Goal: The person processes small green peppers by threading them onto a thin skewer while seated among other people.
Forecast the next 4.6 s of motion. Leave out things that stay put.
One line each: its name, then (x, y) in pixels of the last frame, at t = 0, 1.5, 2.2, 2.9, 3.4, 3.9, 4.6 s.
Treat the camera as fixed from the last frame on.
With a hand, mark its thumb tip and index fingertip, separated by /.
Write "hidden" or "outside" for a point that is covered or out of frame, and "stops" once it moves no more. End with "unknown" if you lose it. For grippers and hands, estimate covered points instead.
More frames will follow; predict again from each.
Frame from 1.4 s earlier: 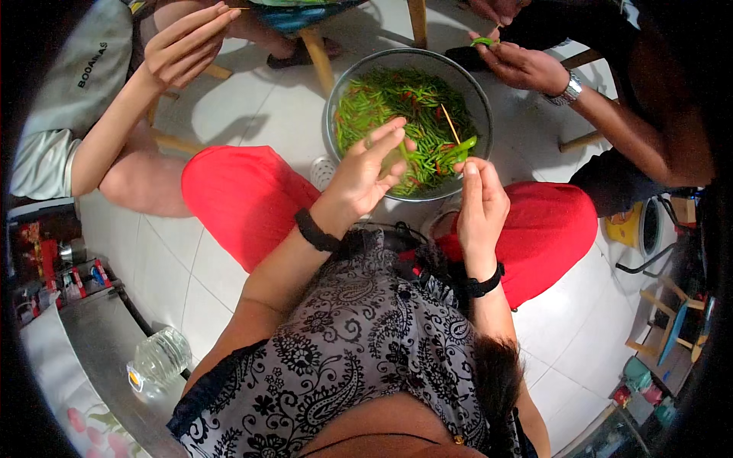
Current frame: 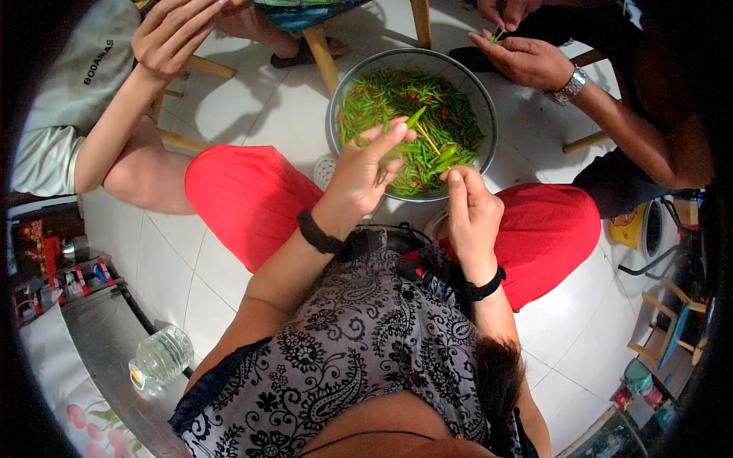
thin wooden skewer: (433, 145) (460, 131) (496, 128) (425, 141) (430, 141) (437, 140) (453, 123)
bunch of small green peppers: (447, 158) (461, 152) (489, 147) (436, 155) (438, 154) (445, 148) (453, 139)
small green pepper: (415, 118) (458, 143) (489, 140) hidden hidden hidden hidden
slender green pepper: hidden hidden (449, 182) (412, 120) (413, 117) (424, 122) (452, 134)
left hand: (398, 126)/(405, 123) (427, 159)/(439, 167) (434, 176)/(445, 181) (394, 128)/(396, 129) (396, 125)/(401, 120) (412, 138)/(411, 128) (387, 124)/(404, 120)
right hand: (455, 173)/(449, 177) (473, 164)/(454, 162) (501, 161)/(483, 161) (450, 175)/(448, 176) (454, 172)/(450, 174) (461, 171)/(456, 172) (471, 164)/(463, 168)

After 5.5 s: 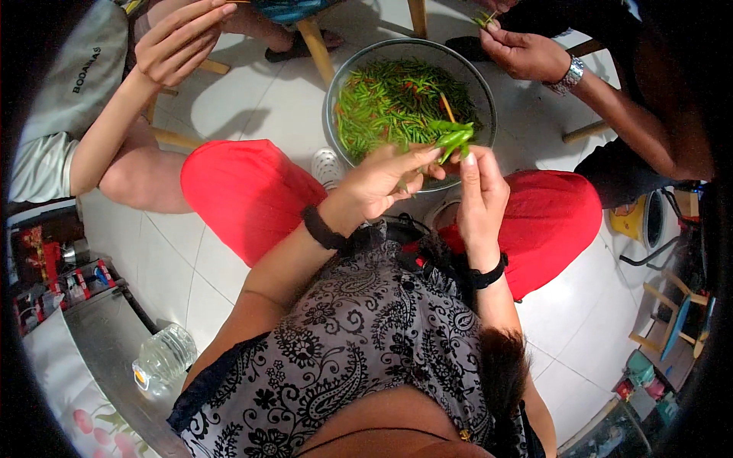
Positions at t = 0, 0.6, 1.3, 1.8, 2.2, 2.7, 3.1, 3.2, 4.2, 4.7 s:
thin wooden skewer: (451, 117) (426, 130) (426, 134) (426, 125) (443, 120) (446, 118) (434, 126) (431, 127) stops
bunch of small green peppers: (455, 139) (441, 147) (438, 148) (440, 145) (450, 140) (453, 139) (444, 143) stops
thin green pepper: hidden (408, 108) (410, 110) (430, 135) (441, 128) (444, 128) (434, 134) (434, 135) hidden hidden
left hand: (431, 148)/(442, 154) (390, 120)/(400, 124) (396, 120)/(399, 117) (410, 133)/(415, 139) (384, 116)/(412, 118) (401, 121)/(416, 113) (393, 114)/(411, 123) (385, 110)/(400, 123) (385, 113)/(393, 124) (388, 113)/(404, 115)
right hand: (467, 155)/(459, 157) (457, 162)/(454, 165) (457, 166)/(457, 171) (454, 164)/(451, 166) (468, 156)/(459, 162) (473, 157)/(464, 162) (465, 160)/(457, 168) (462, 159)/(455, 167) (458, 165)/(456, 168) (455, 166)/(455, 170)

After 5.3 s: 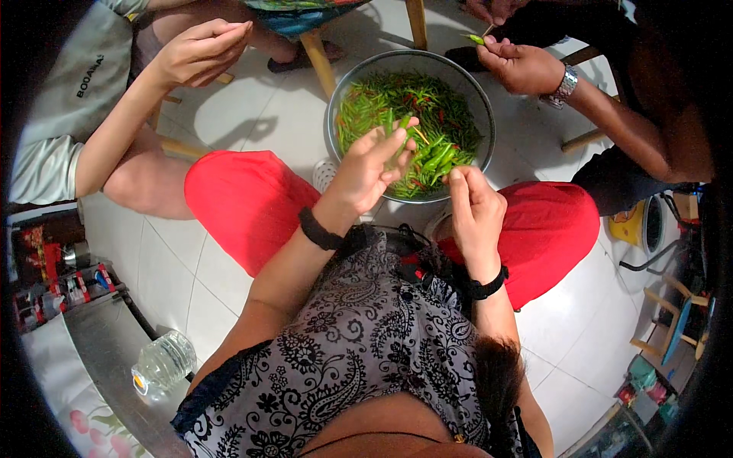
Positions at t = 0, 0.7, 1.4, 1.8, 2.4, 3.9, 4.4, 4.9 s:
thin wooden skewer: (425, 141) (426, 142) (429, 143) (428, 143) (428, 149) hidden (431, 148) (451, 139)
bunch of small green peppers: (436, 158) (438, 160) (442, 160) (441, 160) (439, 161) (430, 157) (431, 151) (452, 141)
plump green pepper: (402, 124) (403, 128) (404, 128) (403, 130) (406, 139) (392, 130) (412, 139) (448, 121)
left hand: (400, 130)/(413, 125) (412, 135)/(407, 135) (411, 133)/(402, 123) (408, 134)/(400, 124) (399, 148)/(405, 125) (400, 131)/(406, 136) (408, 139)/(417, 144) (395, 128)/(412, 131)

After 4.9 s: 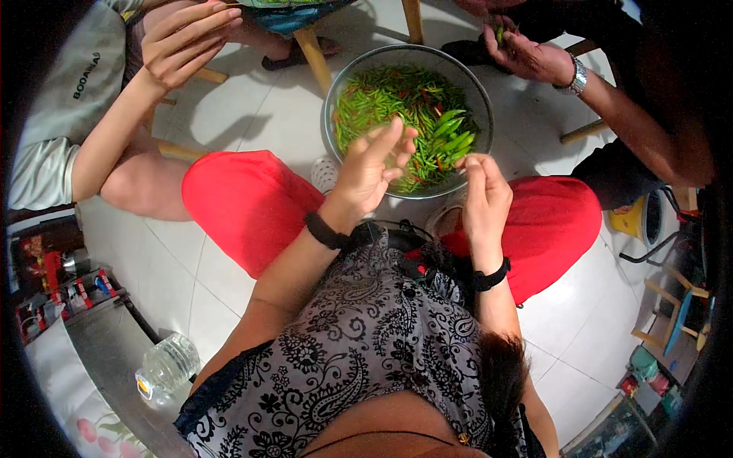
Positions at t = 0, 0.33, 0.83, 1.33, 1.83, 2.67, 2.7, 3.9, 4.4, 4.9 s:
thin wooden skewer: (454, 135) (451, 142) (483, 110) (555, 30) (538, 36) (531, 45) (530, 45) (464, 146) (449, 152) (450, 153)
bunch of small green peppers: (455, 136) (450, 141) (481, 108) (554, 26) (536, 33) hidden hidden hidden hidden hidden
left hand: (397, 124)/(413, 127) (435, 162)/(444, 162) (444, 160)/(452, 165) (440, 159)/(449, 162) (435, 167)/(447, 168) (439, 171)/(449, 174) (439, 171)/(449, 174) (426, 136)/(439, 135) (422, 135)/(431, 135) (433, 149)/(428, 138)
right hand: (472, 159)/(463, 165) (461, 156)/(459, 159) (497, 138)/(484, 145) (563, 50)/(562, 55) (540, 50)/(541, 51) (528, 44)/(528, 48) (528, 44)/(528, 48) (488, 176)/(482, 184) (470, 177)/(468, 184) (469, 181)/(465, 185)

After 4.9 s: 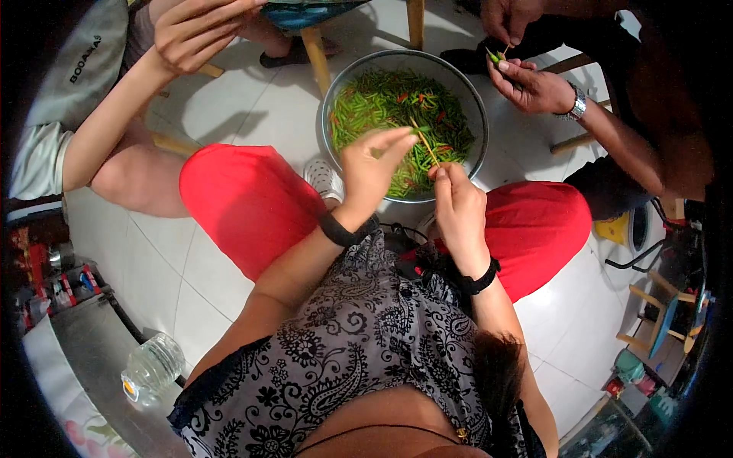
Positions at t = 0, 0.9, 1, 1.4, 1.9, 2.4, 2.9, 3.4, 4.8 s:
thin wooden skewer: (426, 144) (429, 154) (432, 157) (439, 131) (421, 145) (421, 145) (423, 145) (423, 148) (449, 131)
brownish green pepper: hidden hidden hidden hidden (407, 120) (405, 124) (414, 127) (408, 124) (451, 145)
left hand: (410, 140)/(405, 129) (400, 129)/(415, 118) (409, 135)/(425, 133) (409, 141)/(423, 148) (396, 128)/(407, 126) (399, 132)/(394, 123) (404, 139)/(399, 127) (397, 136)/(393, 127) (399, 141)/(408, 143)
right hand: (444, 171)/(440, 175) (443, 170)/(438, 176) (445, 169)/(439, 175) (457, 163)/(450, 167) (445, 170)/(442, 177) (443, 171)/(440, 176) (443, 172)/(441, 178) (442, 175)/(440, 181) (467, 162)/(459, 164)

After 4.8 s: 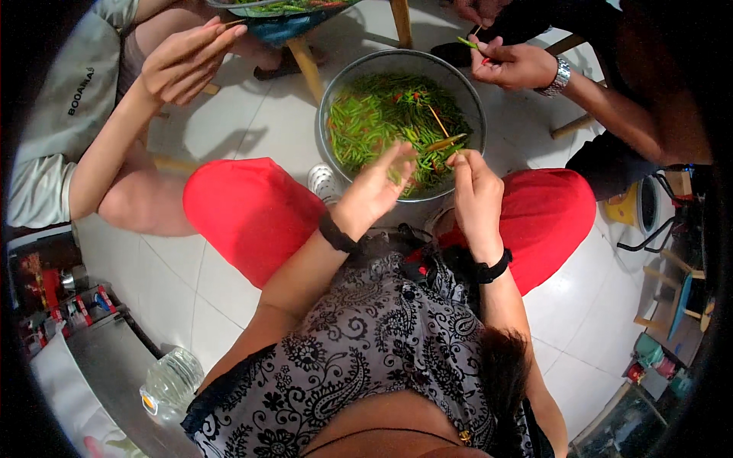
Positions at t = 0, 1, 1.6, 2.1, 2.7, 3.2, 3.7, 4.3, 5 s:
thin wooden skewer: (442, 127) (416, 147) (415, 145) (421, 135) (421, 138) (418, 145) (419, 147) (426, 140) (419, 145)
brownish green pepper: (446, 142) (427, 154) (424, 157) (433, 147) (430, 153) (427, 158) (429, 163) (437, 154) (429, 158)
olive-brown pepper: hidden (396, 118) (399, 120) (429, 139) (426, 144) (423, 151) (424, 155) (432, 148) (425, 152)
left hand: (395, 143)/(405, 144) (387, 130)/(398, 130) (393, 132)/(396, 128) (421, 152)/(418, 139) (392, 133)/(402, 127) (394, 133)/(404, 134) (399, 140)/(393, 129) (411, 154)/(414, 137) (383, 133)/(393, 127)
right hand: (463, 157)/(455, 160) (437, 170)/(439, 176) (438, 170)/(441, 176) (442, 163)/(444, 170) (447, 163)/(444, 169) (444, 168)/(441, 175) (446, 172)/(445, 176) (450, 165)/(450, 174) (445, 167)/(441, 174)

